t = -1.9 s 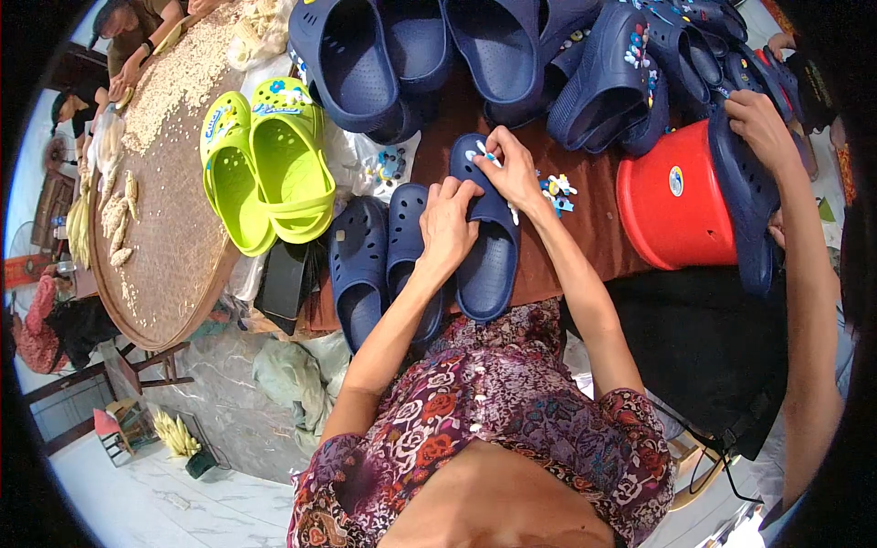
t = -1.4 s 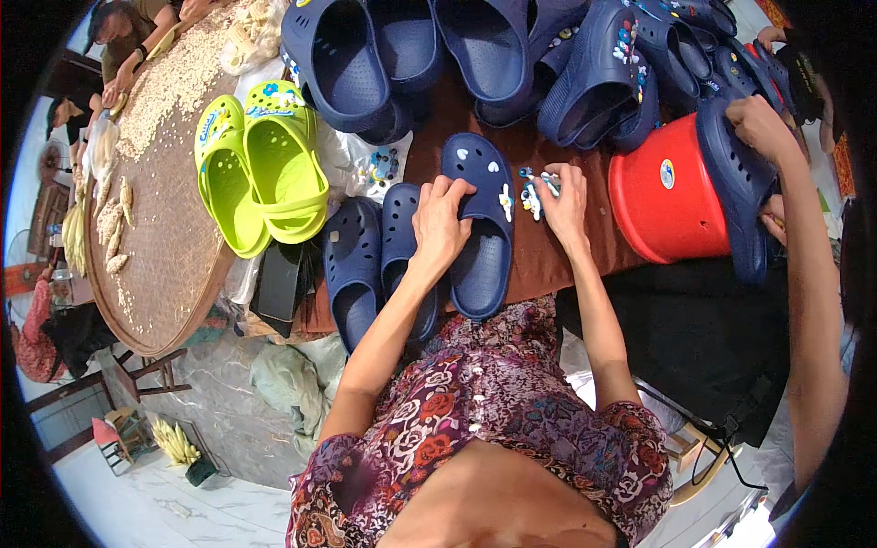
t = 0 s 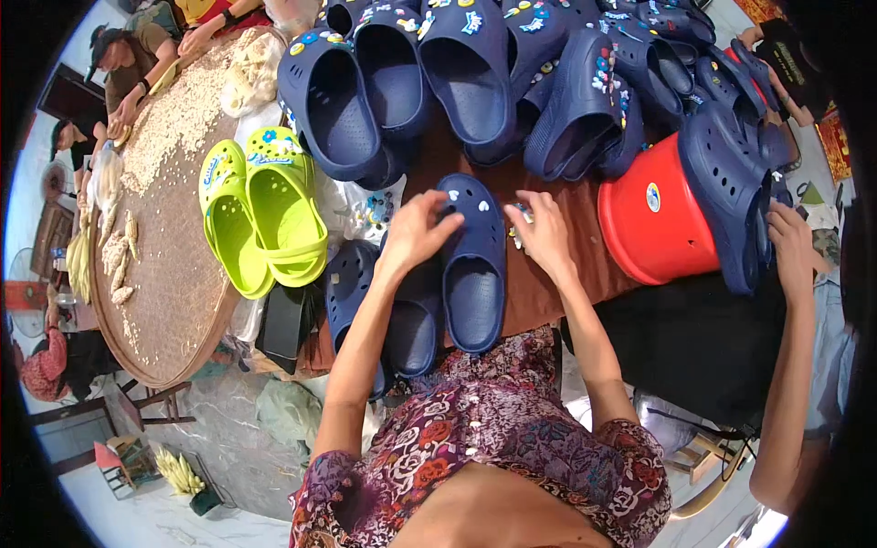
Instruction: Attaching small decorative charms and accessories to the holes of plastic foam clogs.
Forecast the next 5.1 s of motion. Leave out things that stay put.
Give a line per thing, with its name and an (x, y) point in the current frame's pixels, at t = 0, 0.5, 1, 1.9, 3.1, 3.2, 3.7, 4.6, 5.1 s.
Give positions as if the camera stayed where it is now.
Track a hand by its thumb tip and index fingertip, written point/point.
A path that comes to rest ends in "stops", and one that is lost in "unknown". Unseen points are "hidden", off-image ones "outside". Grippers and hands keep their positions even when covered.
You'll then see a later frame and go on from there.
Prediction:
navy foam clog: (473, 260) (473, 260) (473, 260) (473, 260) (466, 248) (464, 250) (466, 249) (470, 245) (388, 292)
navy foam clog: (467, 68) (467, 68) (467, 68) (467, 68) (467, 68) (467, 68) (467, 68) (530, 115) (478, 263)
left hand: (462, 226)/(446, 203) (464, 191)/(437, 178) (453, 185)/(435, 185) (524, 208)/(516, 187) (438, 237)/(453, 206) (437, 240)/(451, 210) (441, 239)/(454, 205) (432, 235)/(442, 195) (350, 278)/(369, 238)
right hand: (513, 211)/(527, 193) (477, 203)/(493, 195) (503, 206)/(505, 204) (528, 219)/(528, 202) (512, 216)/(536, 190) (498, 219)/(518, 193) (524, 211)/(539, 189) (572, 190)/(580, 165) (522, 317)/(526, 290)

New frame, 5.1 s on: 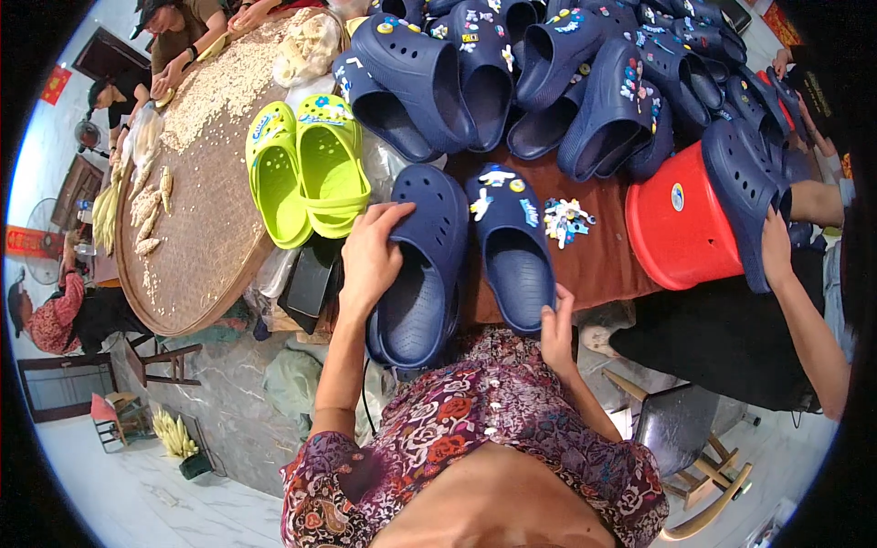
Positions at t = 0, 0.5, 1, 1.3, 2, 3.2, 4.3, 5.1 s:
navy foam clog: (422, 260) (411, 257) stops
navy foam clog: (604, 110) (604, 110) (604, 110) (604, 110) (606, 129) (540, 65) stops
blue lettering charm: (529, 212) (529, 212) (529, 212) (529, 212) (529, 212) (529, 212) (527, 218) (562, 221)
left hand: (386, 242)/(410, 205) (379, 233)/(400, 204) (389, 252)/(402, 222) (508, 308)/(521, 283) (516, 296)/(521, 266) (517, 292)/(519, 261) (517, 236)/(521, 234) (522, 245)/(525, 244)
right hand: (549, 307)/(555, 281) (525, 311)/(536, 290) (528, 267)/(541, 245) (544, 251)/(552, 232) (594, 154)/(599, 142) (504, 27)/(509, 10) (519, 220)/(540, 220) (565, 219)/(567, 218)

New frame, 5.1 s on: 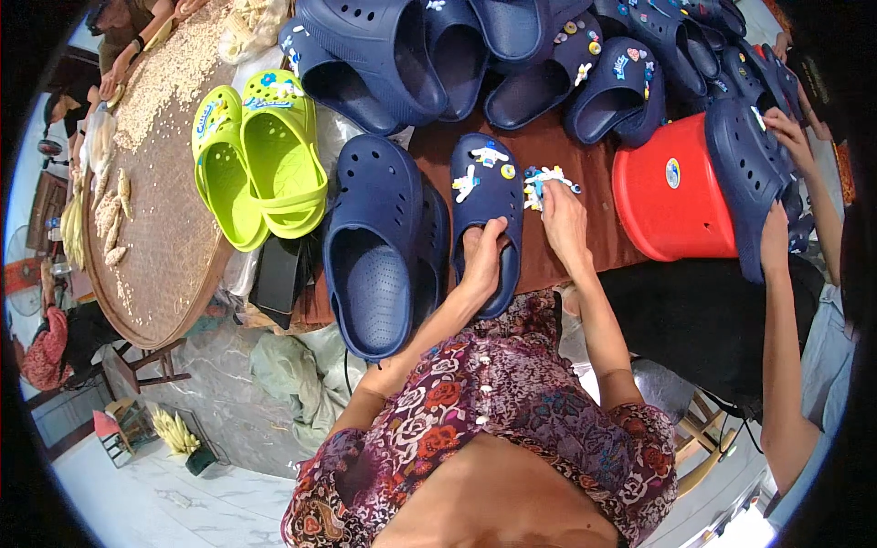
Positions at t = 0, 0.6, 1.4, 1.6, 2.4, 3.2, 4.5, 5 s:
white cartoon charm: (466, 184) (463, 185) (455, 162) (514, 149) hidden hidden hidden hidden
white long-eared puppy charm: (488, 155) (488, 155) (488, 155) (488, 155) (493, 155) (496, 155) (529, 158) (529, 158)
left hand: (500, 218)/(502, 216) (478, 206)/(483, 192) (480, 207)/(485, 194) (474, 208)/(487, 201) (505, 241)/(483, 200) (502, 241)/(485, 200) (493, 238)/(479, 199) (494, 240)/(482, 201)
right hand: (546, 188)/(547, 186) (479, 187)/(469, 165) (471, 165)/(473, 162) (526, 154)/(522, 152) (485, 159)/(509, 136) (485, 160)/(503, 135) (502, 175)/(526, 161) (507, 168)/(520, 160)

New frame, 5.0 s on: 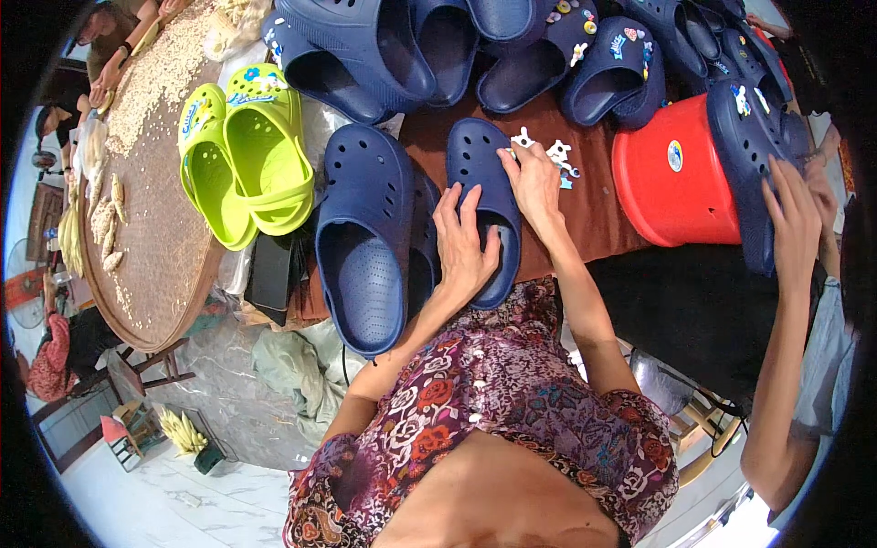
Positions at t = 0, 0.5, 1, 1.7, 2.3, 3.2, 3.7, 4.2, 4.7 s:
navy foam clog: (485, 205) (486, 207) (485, 210) (484, 211) (490, 188) (417, 63) (368, 7) (369, 18) (369, 18)
navy foam clog: (364, 41) (364, 41) (364, 41) (364, 41) (346, 21) (251, 80) (299, 133) (479, 177) (483, 221)
round yellow charm: (513, 155) (532, 163) hidden hidden hidden hidden hidden hidden hidden
left hand: (490, 227)/(475, 188) (488, 227)/(473, 188) (490, 236)/(468, 193) (366, 261)/(354, 227) (413, 115)/(418, 77) (262, 164)/(234, 152) (354, 266)/(309, 248) (507, 311)/(506, 300) (489, 313)/(492, 296)
right hand: (501, 153)/(514, 144) (526, 167)/(529, 153) (542, 191)/(543, 174) (515, 242)/(528, 212) (528, 223)/(533, 194) (478, 83)/(479, 51) (411, 12)/outside (543, 140)/(518, 123) (516, 211)/(515, 186)

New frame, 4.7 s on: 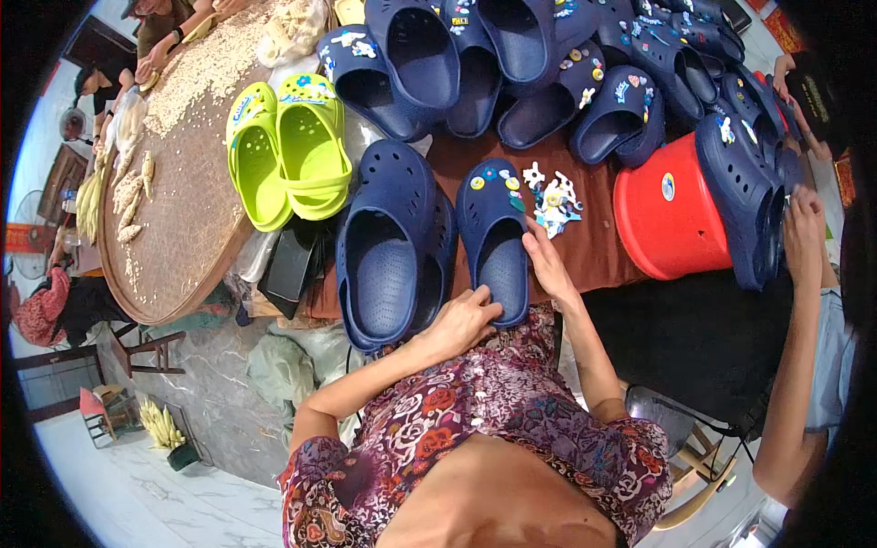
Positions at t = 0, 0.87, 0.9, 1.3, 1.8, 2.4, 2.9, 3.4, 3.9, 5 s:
small white charm: (513, 184) (511, 190) (510, 189) (520, 188) (531, 189) (543, 189) hidden hidden hidden hidden
left hand: (491, 330)/(495, 313) (495, 261)/(497, 226) (492, 259)/(496, 224) (486, 255)/(501, 221) (479, 260)/(494, 225) (485, 253)/(497, 218) (484, 254)/(491, 222) (483, 256)/(494, 222) (479, 260)/(494, 221) (485, 253)/(495, 222)
right hand: (524, 236)/(524, 216) (509, 196)/(526, 196) (505, 196)/(525, 196) (512, 188)/(528, 197) (503, 196)/(517, 198) (547, 188)/(544, 186) (537, 186)/(541, 177) (503, 184)/(519, 168) (515, 178)/(519, 168) (518, 214)/(528, 221)

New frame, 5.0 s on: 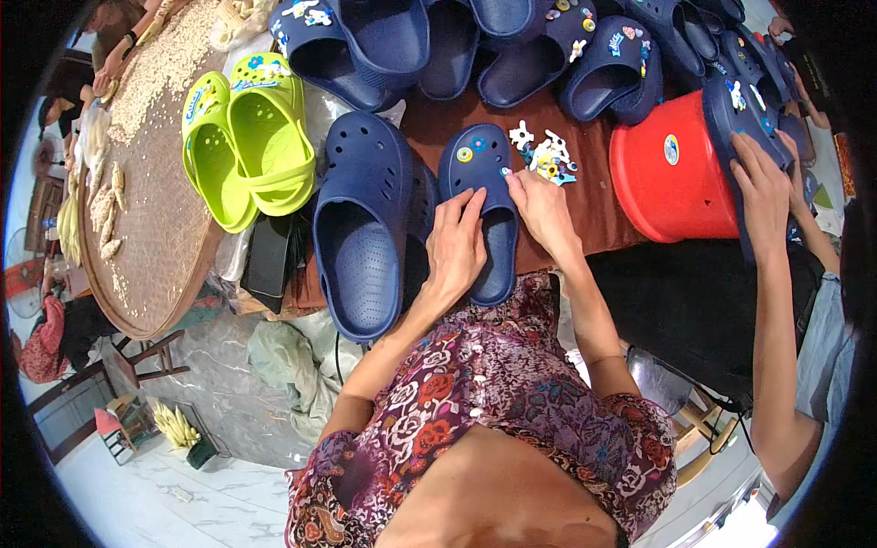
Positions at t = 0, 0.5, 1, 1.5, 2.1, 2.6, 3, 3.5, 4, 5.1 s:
navy foam clog: (480, 208) (481, 209) (484, 210) (485, 209) (483, 210) (485, 214) (484, 222) (483, 232) stops
teal charm: (513, 185) (524, 179) hidden hidden (525, 157) hidden hidden hidden hidden hidden
small blue and white charm: (506, 171) (506, 171) (506, 171) (515, 172) (552, 163) hidden hidden hidden hidden hidden
blue flower charm: (478, 144) (478, 144) (478, 144) (478, 144) (478, 144) (478, 144) (492, 157) hidden hidden hidden
round yellow flower charm: (465, 155) (465, 155) (465, 155) (465, 155) (465, 155) (465, 155) (465, 155) (472, 171) (472, 171) (494, 206)
left hand: (474, 224)/(482, 191) (471, 224)/(482, 187) (475, 221)/(479, 189) (475, 219)/(479, 190) (478, 222)/(476, 191) (478, 208)/(477, 177) (476, 198)/(466, 167) (475, 172)/(454, 152) (480, 169)/(463, 156) (480, 196)/(492, 189)
right hand: (507, 179)/(518, 185) (525, 171)/(523, 182) (541, 170)/(546, 162) (503, 166)/(524, 177) (553, 162)/(556, 165) (495, 141)/(499, 125) (489, 158)/(496, 127) (484, 171)/(482, 143) (485, 160)/(483, 149) (493, 226)/(493, 195)

